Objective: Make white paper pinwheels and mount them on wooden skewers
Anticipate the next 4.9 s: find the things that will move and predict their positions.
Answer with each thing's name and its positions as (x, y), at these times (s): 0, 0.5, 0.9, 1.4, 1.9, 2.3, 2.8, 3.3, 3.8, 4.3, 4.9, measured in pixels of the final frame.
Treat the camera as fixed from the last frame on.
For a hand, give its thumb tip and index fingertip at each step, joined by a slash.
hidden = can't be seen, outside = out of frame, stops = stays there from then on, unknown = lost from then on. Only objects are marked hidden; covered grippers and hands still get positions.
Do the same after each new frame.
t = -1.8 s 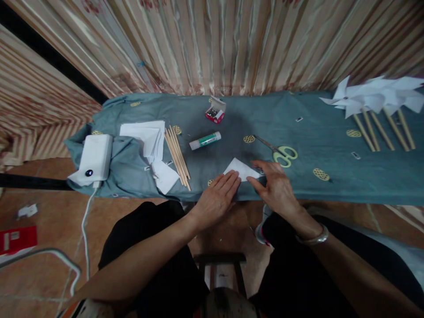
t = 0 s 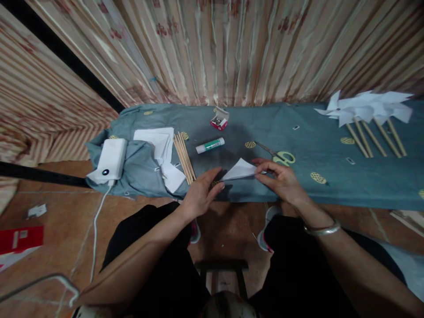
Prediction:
creased white paper square: (241, 170) (244, 167) (247, 160) (244, 148) (249, 144) (244, 136) (237, 132) stops
green-handled scissors: (275, 155) (275, 155) (275, 155) (278, 158) (273, 156) (271, 156) (267, 161) (259, 165) stops
left hand: (223, 183)/(223, 170) (240, 170)/(233, 182) (240, 164)/(234, 173) (236, 150)/(232, 159) (238, 147)/(236, 153) (234, 140)/(233, 144) (228, 136)/(226, 142) stops
right hand: (254, 174)/(255, 174) (259, 170)/(260, 170) (274, 161)/(270, 157) (284, 163)/(283, 155) (276, 161)/(277, 156) (266, 170)/(266, 164) (272, 172)/(259, 166) (264, 176)/(255, 169) (264, 175)/(255, 170) (263, 176)/(254, 170) (260, 178)/(256, 170)

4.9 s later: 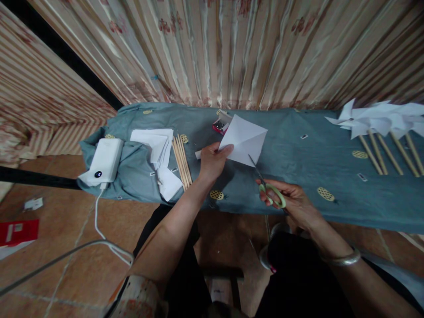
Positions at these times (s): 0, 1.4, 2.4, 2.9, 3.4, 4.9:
creased white paper square: (243, 141) (250, 147) (250, 149) (250, 148) (251, 155) (242, 149)
green-handled scissors: (263, 181) (264, 180) (264, 179) (264, 180) (311, 160) (269, 169)
left hand: (233, 145)/(232, 150) (238, 151)/(236, 158) (240, 152)/(238, 158) (239, 152)/(237, 158) (240, 157)/(236, 162) (245, 156)/(239, 157)
right hand: (263, 193)/(258, 183) (264, 191)/(258, 181) (264, 190)/(258, 182) (266, 190)/(256, 184) (300, 173)/(298, 163) (263, 177)/(260, 175)

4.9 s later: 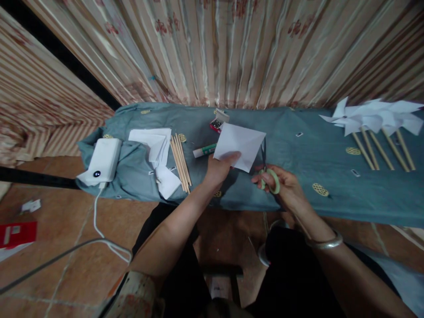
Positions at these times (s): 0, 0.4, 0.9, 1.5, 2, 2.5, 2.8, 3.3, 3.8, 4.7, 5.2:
green-handled scissors: (265, 166) (256, 183) (256, 181) stops
left hand: (241, 153)/(235, 155) (236, 147)/(229, 148) (241, 151)/(234, 151) (240, 151)/(235, 151) (239, 151)/(234, 150) (239, 155)/(233, 153) (241, 157)/(236, 156) (243, 159)/(238, 158) stops
right hand: (259, 174)/(256, 172) (257, 195)/(248, 190) (256, 192)/(245, 190) (256, 193)/(246, 189) (254, 193)/(247, 190) (254, 193)/(247, 189) (255, 192)/(247, 188) (254, 190)/(247, 187) stops

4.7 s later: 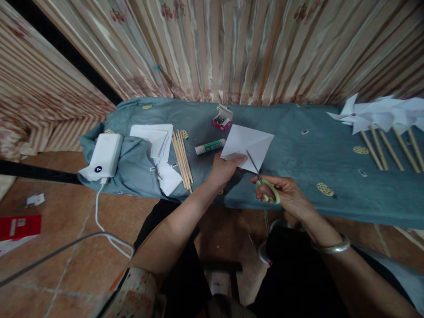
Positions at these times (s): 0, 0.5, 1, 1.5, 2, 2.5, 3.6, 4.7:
creased white paper square: (247, 148) (245, 147) (242, 144) (239, 141) (263, 169) (260, 162) (235, 135) (240, 138)
green-handled scissors: (260, 178) (259, 178) (258, 179) (279, 173) (301, 152) (288, 156) (260, 178) (258, 178)
left hand: (247, 158)/(242, 156) (247, 157)/(241, 157) (244, 154)/(239, 153) (240, 150)/(234, 148) (254, 180)/(252, 173) (252, 164)/(251, 161) (228, 135)/(228, 141) (232, 138)/(233, 144)
right hand: (257, 186)/(250, 185) (255, 187)/(251, 185) (257, 187)/(249, 186) (278, 181)/(268, 181) (288, 160)/(286, 153) (273, 170)/(278, 164) (261, 186)/(249, 183) (257, 188)/(248, 187)

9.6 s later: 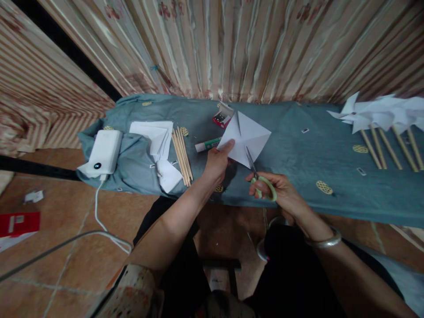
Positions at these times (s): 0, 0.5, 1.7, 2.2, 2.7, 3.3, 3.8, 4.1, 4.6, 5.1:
creased white paper square: (244, 140) (239, 139) (258, 183) (248, 164) (233, 141) (243, 146) stops
green-handled scissors: (256, 174) (278, 169) (288, 160) (288, 155) (266, 184) stops
left hand: (236, 139)/(236, 145) (232, 137)/(231, 141) (251, 174)/(249, 178) (260, 171)/(252, 172) (240, 145)/(231, 135) (249, 151)/(242, 142) stops
right hand: (251, 183)/(247, 183) (277, 177)/(268, 178) (273, 175)/(276, 164) (267, 163)/(274, 157) (265, 191)/(255, 192) (266, 189)/(264, 197) (264, 192)/(260, 196) stops

